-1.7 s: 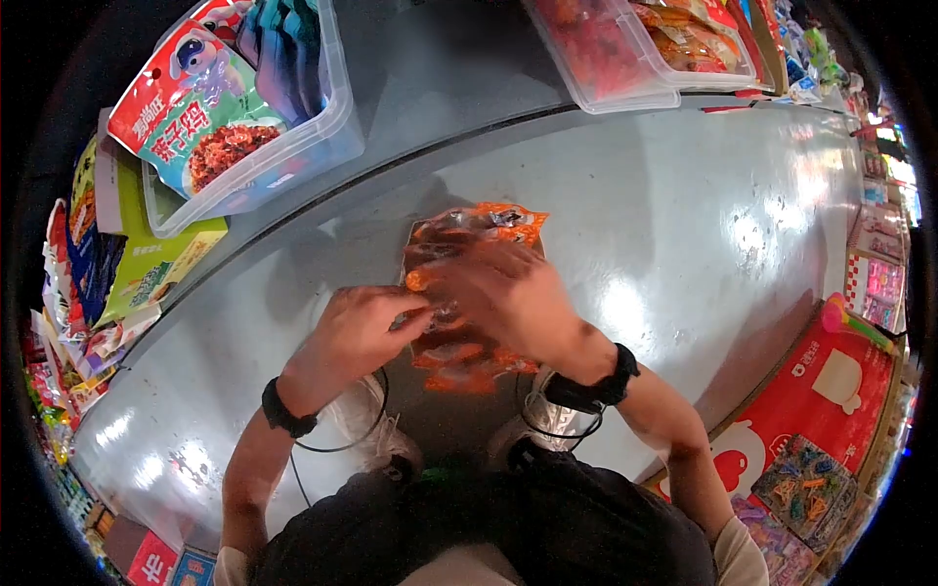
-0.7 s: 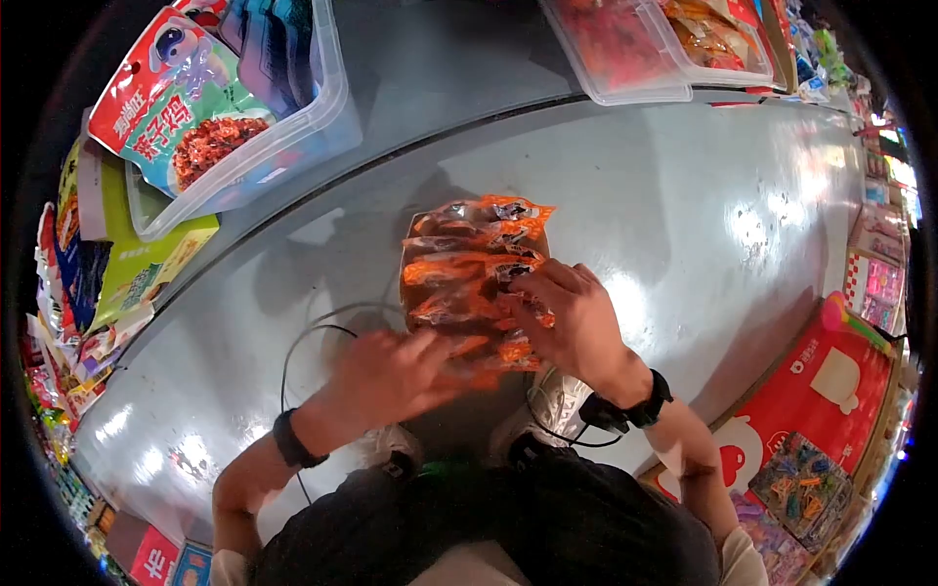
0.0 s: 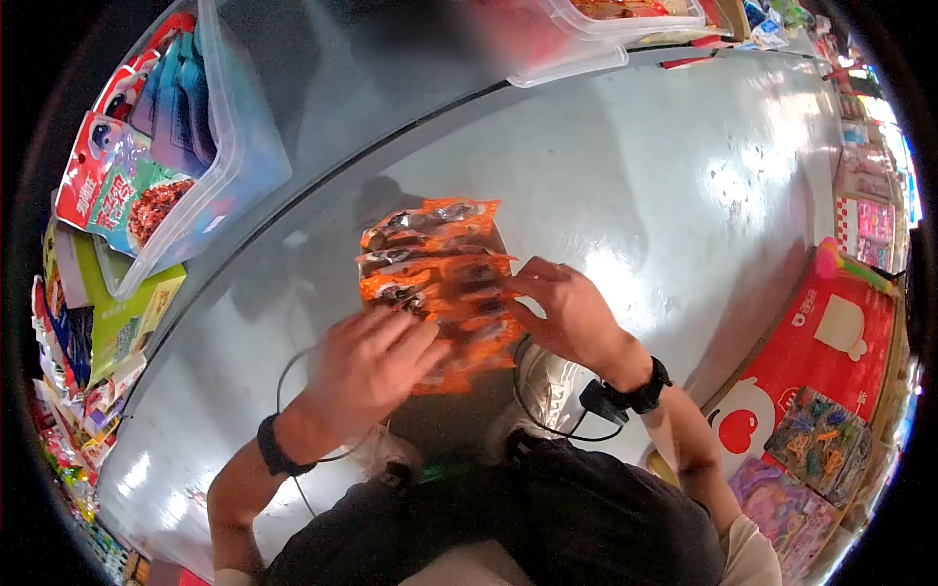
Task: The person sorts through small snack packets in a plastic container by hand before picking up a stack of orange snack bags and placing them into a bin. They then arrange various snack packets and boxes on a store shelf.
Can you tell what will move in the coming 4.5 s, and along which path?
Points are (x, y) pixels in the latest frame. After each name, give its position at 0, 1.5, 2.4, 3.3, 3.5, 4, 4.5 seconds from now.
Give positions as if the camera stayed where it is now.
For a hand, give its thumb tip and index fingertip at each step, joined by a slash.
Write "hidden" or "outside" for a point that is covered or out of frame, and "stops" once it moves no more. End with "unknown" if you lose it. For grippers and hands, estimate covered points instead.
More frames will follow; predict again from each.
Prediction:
left hand: (434, 357)/(428, 330) (459, 234)/(453, 223) (446, 235)/(461, 198) (462, 296)/(469, 277) (455, 308)/(463, 286) (451, 326)/(450, 307) (440, 329)/(450, 307)
right hand: (518, 308)/(509, 287) (510, 286)/(499, 267) (494, 292)/(490, 267) (521, 311)/(515, 287) (515, 314)/(509, 297) (526, 310)/(523, 289) (525, 342)/(516, 319)

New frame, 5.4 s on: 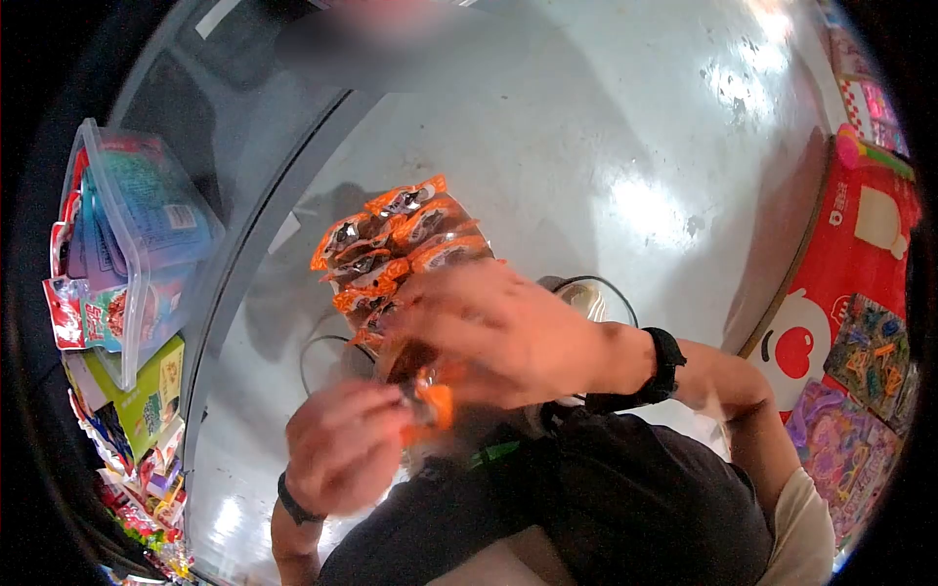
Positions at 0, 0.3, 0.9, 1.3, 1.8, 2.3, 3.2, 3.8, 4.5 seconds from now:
cardboard display box of orange snack packets: (399, 267) (399, 267) (399, 267) (399, 267) (399, 267) (399, 267) (399, 267) (399, 267) (412, 283)
orange snack packet: (425, 398) (432, 276) (578, 302) (534, 360) (517, 395) (508, 383) (463, 343) (479, 332) (488, 338)
left hand: (390, 428)/(398, 439) (402, 473)/(357, 455) (397, 372)/(395, 371) (407, 383)/(410, 364) (432, 382)/(461, 341) (405, 387)/(427, 349) (411, 380)/(424, 351) (428, 390)/(435, 361) (400, 364)/(327, 309)
right hand: (441, 377)/(411, 328) (431, 326)/(416, 283) (549, 337)/(536, 302) (525, 383)/(508, 345) (527, 374)/(497, 355) (516, 365)/(485, 346) (489, 401)/(466, 390) (498, 369)/(481, 354) (489, 345)/(484, 271)

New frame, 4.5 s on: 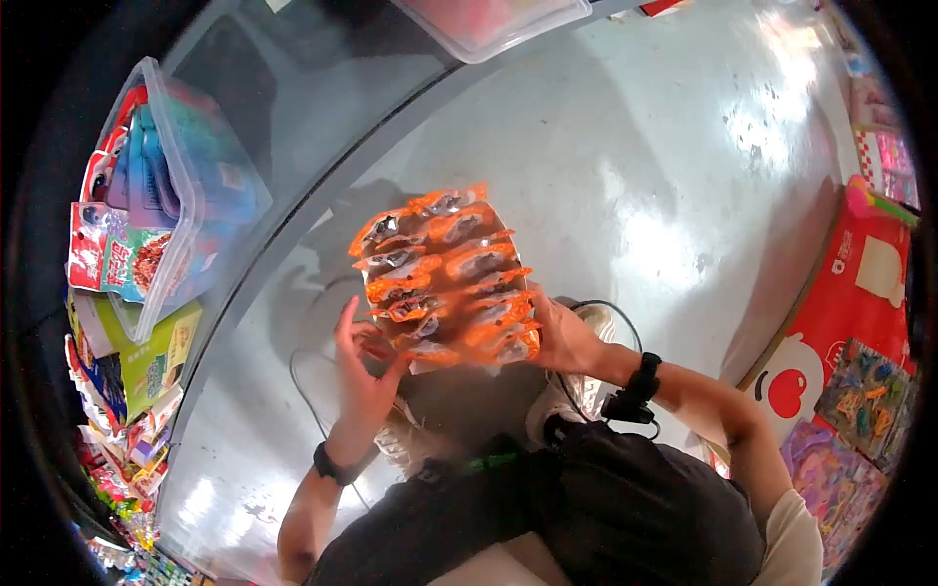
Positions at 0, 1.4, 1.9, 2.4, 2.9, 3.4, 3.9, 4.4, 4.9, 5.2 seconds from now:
cardboard display box of orange snack packets: (447, 281) (400, 246) (312, 73) (261, 18) stops
left hand: (418, 361)/(353, 298) (331, 391)/(361, 318) (315, 289)/(284, 212) (337, 245)/(245, 179) (384, 261)/(281, 175) unknown
right hand: (506, 352)/(509, 281) (533, 342)/(523, 301) (464, 174)/(500, 44) (385, 156)/(428, 37) (461, 78)/(539, 17) (455, 82)/(536, 3) (433, 184)/(451, 81) (257, 418)/(221, 412) (195, 525)/(182, 541) (189, 471)/(174, 502)

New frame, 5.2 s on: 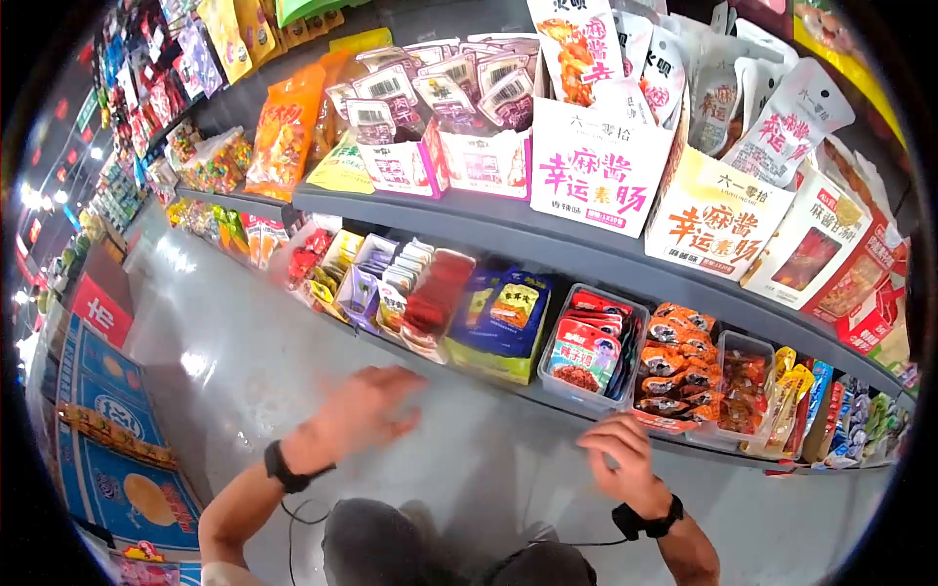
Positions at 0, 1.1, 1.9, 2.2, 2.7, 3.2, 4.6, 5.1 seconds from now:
left hand: (412, 411)/(420, 384) (508, 411)/(518, 385) (492, 368)/(492, 351) (487, 380)/(491, 351) (482, 373)/(484, 356) (486, 372)/(489, 351) (485, 352)/(483, 317) (482, 345)/(471, 307)
right hand: (589, 451)/(582, 449) (357, 382)/(352, 368) (467, 338)/(481, 327) (470, 341)/(481, 338) (473, 339)/(482, 335) (478, 343)/(484, 343) (499, 354)/(504, 298) (509, 347)/(512, 311)

